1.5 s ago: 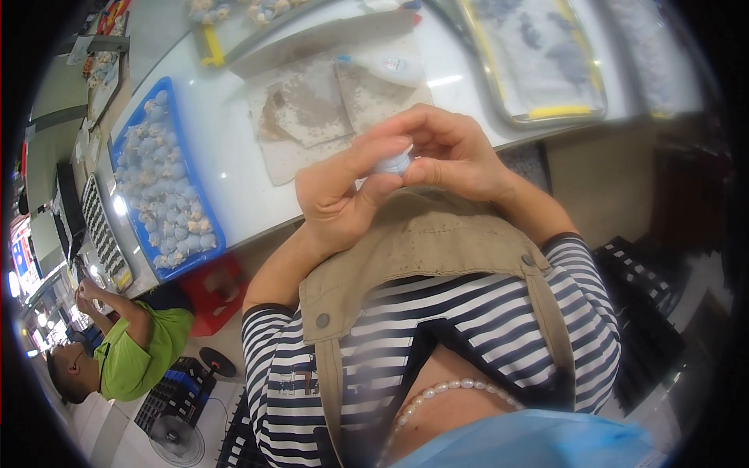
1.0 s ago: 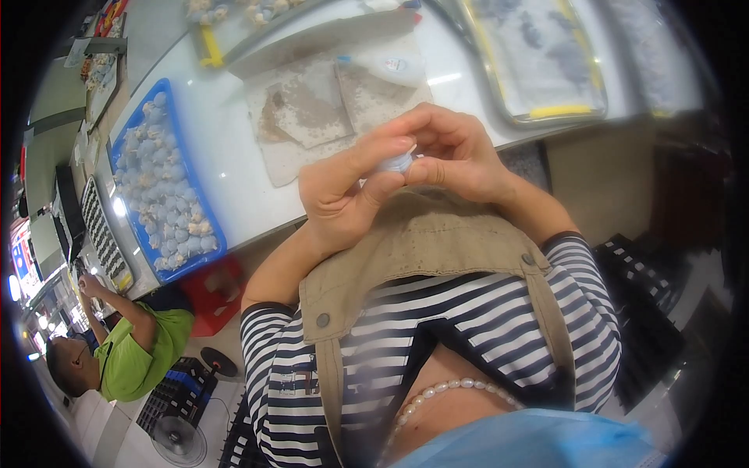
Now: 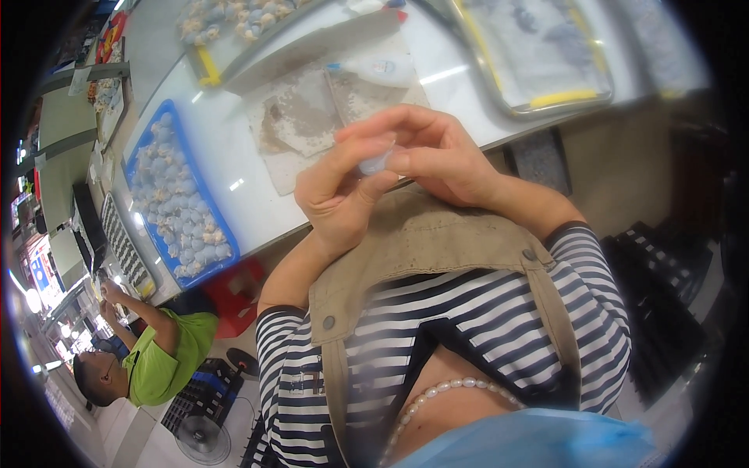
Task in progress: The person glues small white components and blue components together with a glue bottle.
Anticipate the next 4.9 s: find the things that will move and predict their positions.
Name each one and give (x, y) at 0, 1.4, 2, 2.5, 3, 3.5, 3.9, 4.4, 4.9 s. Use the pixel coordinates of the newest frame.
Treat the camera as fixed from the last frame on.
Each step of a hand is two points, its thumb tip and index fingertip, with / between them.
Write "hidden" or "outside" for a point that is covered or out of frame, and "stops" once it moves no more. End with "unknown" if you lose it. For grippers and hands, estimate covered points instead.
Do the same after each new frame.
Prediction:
white glue bottle with blue nozzle: (378, 69) (389, 77) (451, 121) (427, 148) (436, 138) (433, 137) (373, 79) (357, 105) (357, 105)
small white and blue figurine: hidden (207, 50) (357, 145) (343, 155) (347, 153) (345, 154) (343, 155) (372, 158) (378, 136)
small blue cap component: hidden hidden hidden hidden hidden hidden hidden (531, 19) (414, 130)
left hand: (392, 176)/(381, 144) (228, 44)/(223, 35) (368, 153)/(361, 125) (357, 166)/(345, 136) (353, 163)/(342, 134) (354, 164)/(341, 137) (335, 164)/(339, 136) (362, 165)/(373, 138) (393, 157)/(380, 116)
right hand: (397, 164)/(357, 132) (398, 93)/(403, 67) (446, 116)/(458, 95) (403, 157)/(430, 128) (423, 138)/(439, 115) (411, 141)/(438, 118) (384, 72)/(394, 60) (537, 23)/(539, 9) (429, 134)/(417, 103)

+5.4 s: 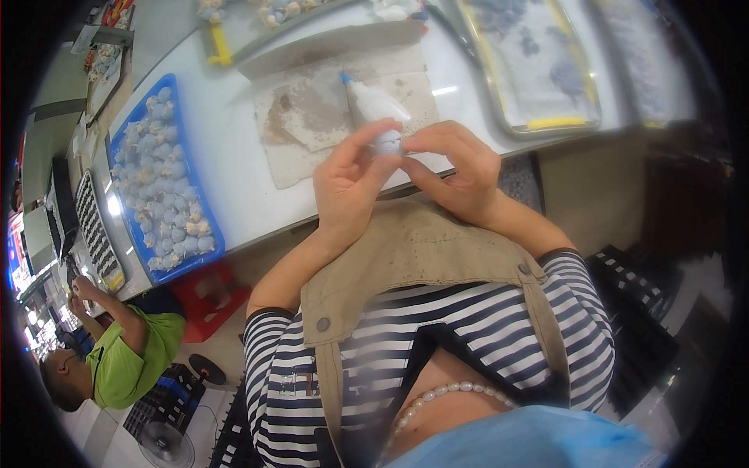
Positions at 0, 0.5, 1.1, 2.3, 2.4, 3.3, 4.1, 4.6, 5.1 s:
white glue bottle with blue nozzle: (377, 104) (377, 104) (377, 104) (377, 104) (377, 104) (387, 105) (464, 95) (469, 115) (471, 153)
small white and blue figurine: (386, 142) (400, 142) (401, 148) (407, 161) (407, 158) hidden hidden hidden hidden
small blue cap component: (389, 146) (401, 145) (402, 149) (408, 162) (408, 160) hidden hidden hidden hidden
small white and blue figurine: hidden hidden hidden hidden hidden hidden (268, 43) (382, 143) (380, 151)
left hand: (394, 158)/(391, 124) (410, 160)/(403, 127) (405, 161)/(402, 128) (412, 177)/(413, 143) (415, 174)/(416, 141) (175, 99)/(169, 94) (246, 42)/(254, 33) (387, 152)/(384, 125) (385, 163)/(379, 133)
right hand: (410, 159)/(411, 137) (428, 157)/(426, 141) (428, 157)/(428, 148) (429, 162)/(394, 128) (426, 157)/(397, 124) (393, 119)/(401, 86) (468, 100)/(467, 89) (465, 118)/(473, 102) (456, 158)/(484, 132)

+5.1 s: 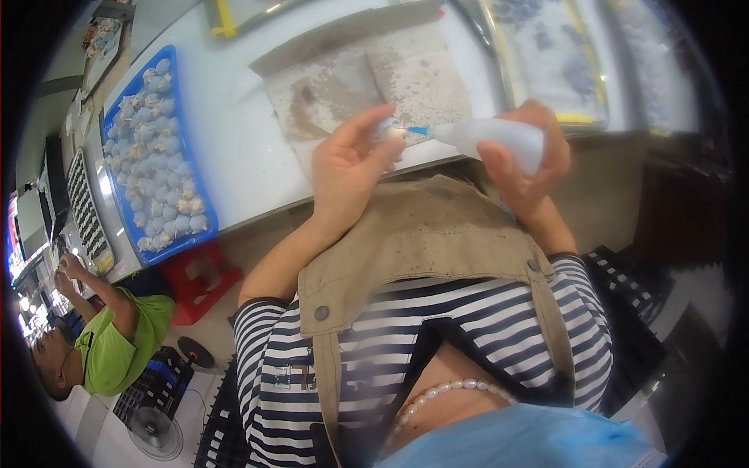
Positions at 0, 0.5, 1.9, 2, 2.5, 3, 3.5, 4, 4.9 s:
white glue bottle with blue nozzle: (491, 139) (483, 144) (402, 85) stops
small white and blue figurine: (392, 131) (391, 134) (381, 126) (406, 126) (418, 112) (408, 119) (413, 122) (414, 129) (430, 155)
small blue cap component: hidden hidden hidden hidden (486, 83) (412, 125) (413, 127) (414, 131) (431, 157)
left hand: (397, 144)/(392, 112) (404, 148)/(400, 118) (361, 123)/(390, 98) (383, 122)/(406, 100) (427, 132)/(415, 93) (416, 143)/(409, 98) (424, 140)/(420, 102) (421, 143)/(420, 112) (438, 173)/(451, 137)
right hand: (476, 143)/(505, 120) (463, 147)/(495, 127) (493, 58)/(497, 53) (550, 47)/(557, 44) (498, 93)/(487, 70) (430, 136)/(425, 115) (441, 140)/(440, 125) (448, 136)/(445, 124) (439, 166)/(409, 118)

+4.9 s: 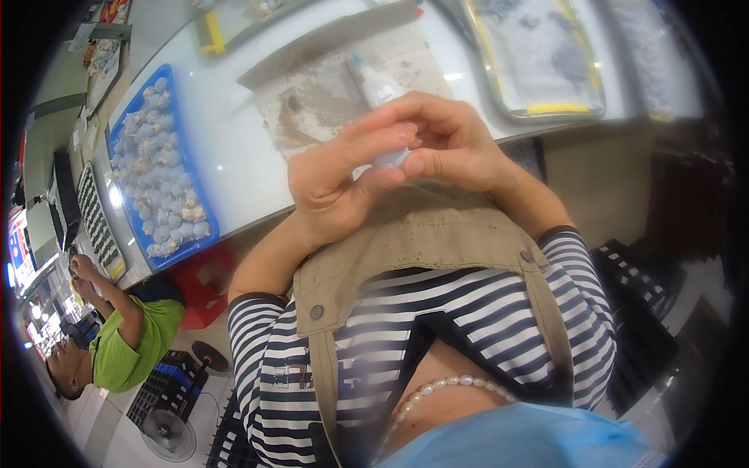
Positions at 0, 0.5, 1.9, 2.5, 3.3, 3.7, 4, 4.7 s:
white glue bottle with blue nozzle: (380, 85) (380, 85) (412, 78) (382, 74) (474, 105) (450, 123) (441, 122) (452, 113)
small white and blue figurine: (390, 157) (374, 163) hidden hidden hidden hidden hidden hidden
small blue cap component: (391, 158) (375, 162) hidden hidden hidden hidden hidden hidden
small white and blue figurine: hidden hidden (269, 46) (329, 175) (366, 119) (352, 125) (351, 127) (360, 123)
left hand: (400, 174)/(409, 137) (381, 173)/(384, 144) (259, 47)/(263, 22) (344, 189)/(344, 166) (376, 132)/(367, 99) (368, 142)/(356, 108) (367, 140)/(355, 109) (367, 134)/(361, 106)
right hand: (399, 167)/(367, 122) (380, 171)/(357, 127) (412, 96)/(414, 66) (384, 91)/(385, 70) (477, 99)/(483, 89) (425, 130)/(457, 105) (416, 129)/(445, 105) (430, 114)/(457, 96)

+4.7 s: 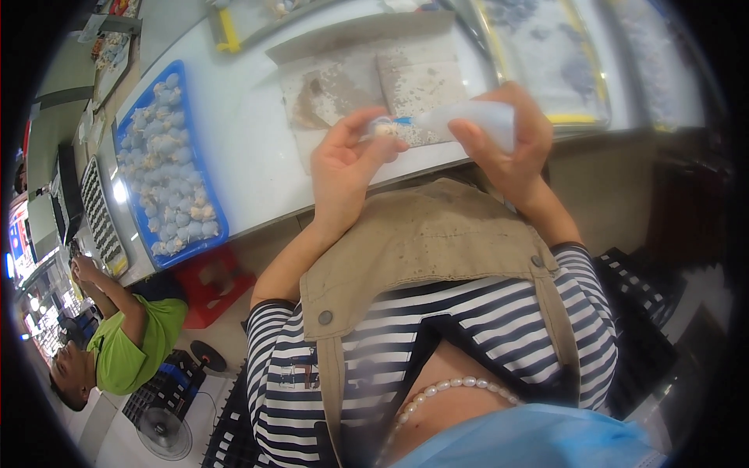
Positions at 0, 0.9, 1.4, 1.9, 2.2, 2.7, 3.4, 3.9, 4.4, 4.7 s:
white glue bottle with blue nozzle: (472, 124) (417, 93) stops
small white and blue figurine: (383, 129) (384, 138) (418, 135) (412, 142) (400, 142) (406, 141) (405, 139) (402, 133) (404, 115) (403, 121)
small blue cap component: hidden hidden hidden hidden hidden hidden hidden (472, 99) (413, 122) (406, 126)
left hand: (389, 140)/(383, 112) (364, 148)/(382, 112) (408, 145)/(416, 114) (405, 150)/(414, 123) (392, 153)/(399, 123) (400, 149)/(406, 120) (404, 151)/(406, 121) (408, 145)/(410, 116) (412, 137)/(405, 93) (409, 140)/(404, 100)
right hand: (453, 124)/(479, 108) (583, 64)/(587, 62) (584, 31)/(580, 24) (558, 43)/(558, 43) (547, 34)/(546, 23) (558, 40)/(557, 26) (556, 33)/(557, 22) (470, 111)/(465, 84) (427, 134)/(435, 113) (429, 143)/(430, 122)

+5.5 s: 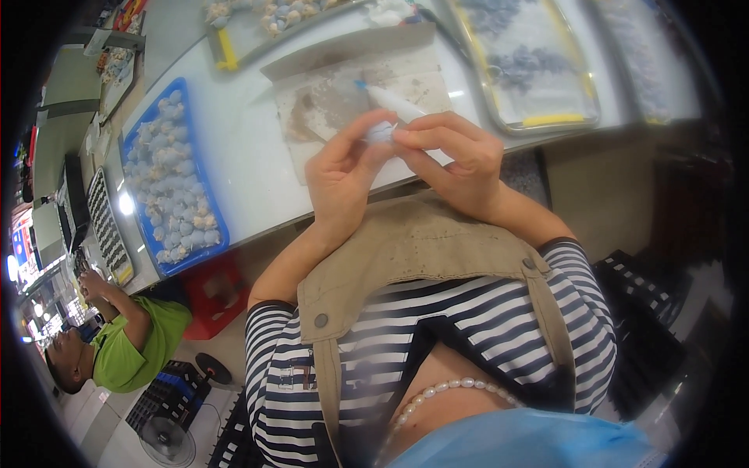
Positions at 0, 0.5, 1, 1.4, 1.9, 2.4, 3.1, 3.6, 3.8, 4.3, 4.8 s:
small white and blue figurine: (380, 133) (382, 137) (372, 141) (361, 144) (386, 134) (379, 130) (366, 146) (377, 146) (380, 140) (326, 151) hidden
small blue cap component: (380, 136) (382, 139) (372, 142) (361, 146) (386, 136) (379, 130) (366, 145) (376, 145) (378, 139) (323, 151) hidden
left hand: (385, 145)/(381, 114) (389, 147)/(389, 119) (377, 154)/(373, 119) (362, 158)/(362, 130) (388, 146)/(388, 117) (394, 147)/(383, 104) (355, 150)/(379, 123) (367, 146)/(388, 125) (372, 138)/(389, 119) (323, 156)/(333, 137) (171, 111)/(167, 108)
right hand: (409, 146)/(403, 134) (409, 136)/(407, 116) (388, 151)/(360, 111) (377, 149)/(348, 113) (405, 136)/(375, 105) (406, 131)/(378, 96) (386, 140)/(358, 108) (397, 145)/(374, 113) (398, 140)/(376, 107) (349, 143)/(336, 119) (395, 107)/(397, 77)

